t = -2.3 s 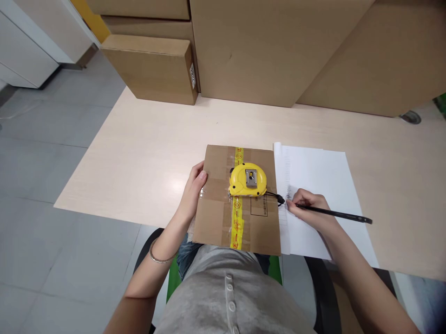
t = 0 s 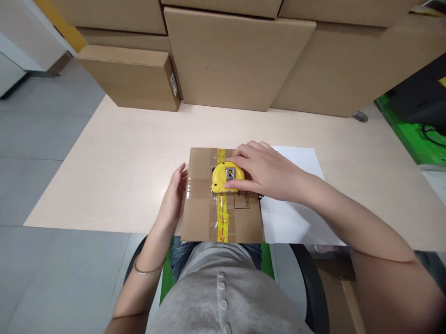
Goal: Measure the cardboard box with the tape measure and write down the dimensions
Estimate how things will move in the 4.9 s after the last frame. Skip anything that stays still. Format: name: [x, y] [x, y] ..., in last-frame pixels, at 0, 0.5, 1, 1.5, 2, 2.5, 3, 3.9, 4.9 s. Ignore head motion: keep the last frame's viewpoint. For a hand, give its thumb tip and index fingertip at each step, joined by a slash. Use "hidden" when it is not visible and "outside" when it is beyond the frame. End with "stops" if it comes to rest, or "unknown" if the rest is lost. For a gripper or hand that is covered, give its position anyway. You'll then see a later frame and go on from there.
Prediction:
small cardboard box with yellow tape: [223, 197] [222, 195] [210, 176] [222, 188] [227, 195] stops
yellow tape measure: [228, 177] [249, 140] [286, 168] [291, 204] [187, 151] [177, 161] [252, 159] [288, 160] [294, 169]
left hand: [178, 170]/[190, 164] [185, 250]/[184, 194] [145, 173]/[174, 157] [188, 179]/[187, 150] [188, 180]/[190, 157] [188, 179]/[194, 173] [188, 181]/[196, 165] [187, 182]/[195, 166] [186, 182]/[192, 158]
right hand: [220, 184]/[226, 170] [234, 143]/[243, 141] [271, 166]/[280, 166] [278, 205]/[287, 201] [183, 163]/[179, 147] [173, 175]/[162, 159] [239, 172]/[235, 154] [274, 170]/[272, 153] [276, 179]/[279, 162]

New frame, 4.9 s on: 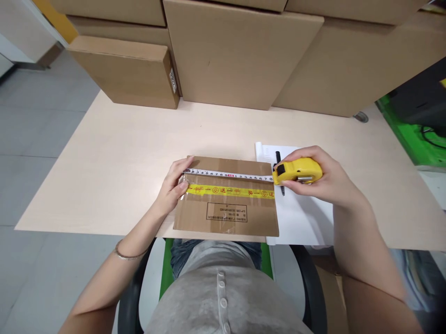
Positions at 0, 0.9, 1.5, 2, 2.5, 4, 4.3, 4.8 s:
small cardboard box with yellow tape: [227, 196] [228, 194] [225, 177] [228, 186] hidden [229, 174] stops
yellow tape measure: [298, 172] [297, 143] [324, 204] [189, 149] [188, 154] [310, 147] [312, 151] [315, 156]
left hand: [187, 184]/[193, 158] [188, 181]/[194, 164] [144, 184]/[164, 153] [153, 157]/[176, 144] unknown
right hand: [280, 182]/[284, 164] [279, 137]/[286, 143] [319, 203]/[316, 197] [179, 177]/[164, 142] [185, 170]/[165, 154] [295, 163]/[298, 139] [296, 164]/[299, 141] [300, 171]/[303, 145]

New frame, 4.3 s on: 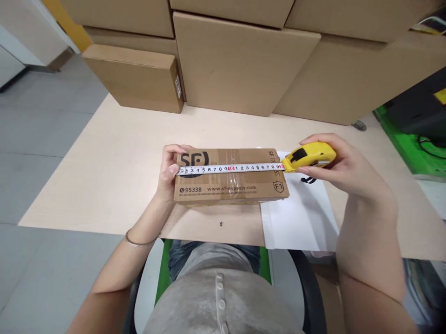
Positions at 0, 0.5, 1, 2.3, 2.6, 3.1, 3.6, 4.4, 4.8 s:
small cardboard box with yellow tape: [231, 176] [230, 176] [234, 186] [231, 203] [232, 199] [231, 201] [209, 197] [221, 201] [228, 203]
yellow tape measure: [310, 157] [313, 161] [222, 152] [235, 142] [285, 149] [282, 147] [245, 169] [227, 190] [227, 190]
black pen: [281, 184] [281, 184] [281, 184] [281, 184] [281, 184] [281, 184] [281, 184] [281, 184] [312, 176]
left hand: [177, 166]/[181, 155] [178, 167]/[181, 155] [168, 168]/[183, 159] [215, 169]/[215, 135] [216, 170]/[226, 153] [214, 169]/[207, 130] [177, 170]/[166, 148] [196, 179]/[202, 171] [192, 180]/[200, 167]
right hand: [295, 169]/[298, 147] [298, 175]/[302, 151] [210, 172]/[206, 143] [224, 159]/[220, 134] [269, 163]/[272, 137] [262, 163]/[267, 136] [237, 166]/[235, 148] [276, 176]/[291, 187] [280, 185]/[287, 190]

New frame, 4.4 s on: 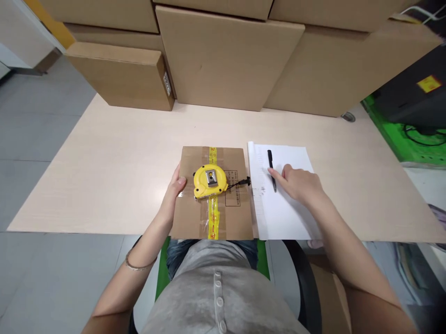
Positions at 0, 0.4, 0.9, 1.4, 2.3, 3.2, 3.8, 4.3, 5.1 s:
black pen: [272, 171] [295, 163] [306, 193] [292, 193] [286, 174] [290, 175] [290, 177] [286, 175] [282, 169]
left hand: [186, 174]/[193, 166] [182, 175]/[192, 163] [176, 186]/[185, 176] [180, 187]/[186, 178] [172, 185]/[184, 178] [171, 180]/[177, 177] [180, 183]/[182, 181] [182, 187]/[185, 183] [184, 189]/[187, 183]
right hand: [268, 169]/[283, 179] [271, 177]/[280, 183] [266, 187]/[272, 189] [257, 195]/[271, 198] [260, 195]/[274, 202] [259, 194]/[275, 201] [260, 193]/[274, 200] [260, 194]/[275, 202] [263, 191]/[274, 199]

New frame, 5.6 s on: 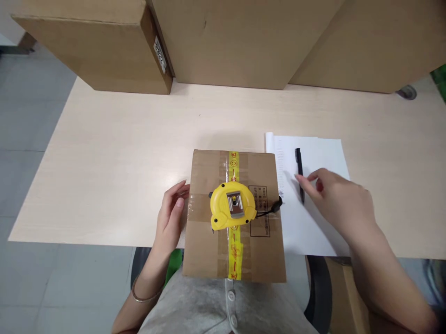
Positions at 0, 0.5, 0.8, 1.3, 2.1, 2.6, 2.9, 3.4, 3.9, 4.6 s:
small cardboard box with yellow tape: [235, 215] [235, 220] [229, 213] [207, 191] [248, 185] [250, 188] [252, 192] [251, 186] stops
yellow tape measure: [233, 206] [233, 209] [279, 154] [317, 174] [356, 206] [278, 135] [201, 157] [335, 157] stops
left hand: [182, 198]/[185, 183] [203, 295]/[204, 235] [192, 267]/[196, 226] [132, 184]/[136, 162] [206, 180]/[198, 138] [206, 180]/[200, 140] [205, 180]/[193, 137] [205, 179]/[217, 160] [205, 179]/[216, 161] [205, 182]/[201, 143]
right hand: [295, 178]/[311, 190] [227, 239]/[218, 193] [264, 173]/[266, 148] [321, 181]/[298, 159] [352, 203]/[339, 186] [236, 173]/[240, 129] [196, 171]/[197, 151] [315, 169]/[324, 152] [322, 175]/[332, 157] [316, 171]/[328, 154]

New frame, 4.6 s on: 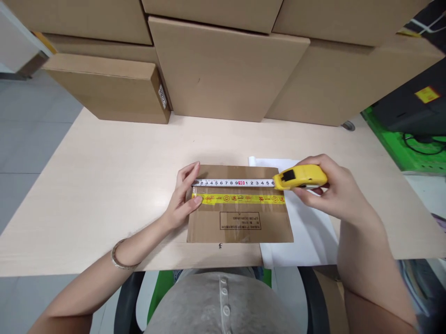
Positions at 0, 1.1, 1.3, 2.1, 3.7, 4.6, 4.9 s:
small cardboard box with yellow tape: [239, 203] [238, 203] [238, 207] [249, 191] [250, 193] [243, 196] [239, 214]
yellow tape measure: [301, 177] [319, 190] [324, 193] hidden [326, 179] [314, 168] [310, 164]
left hand: [200, 200]/[197, 166] [193, 181]/[206, 169] [188, 184]/[195, 159] [204, 235]/[197, 178] [205, 233]/[201, 186] [204, 260]/[200, 187] [223, 276]/[220, 210]

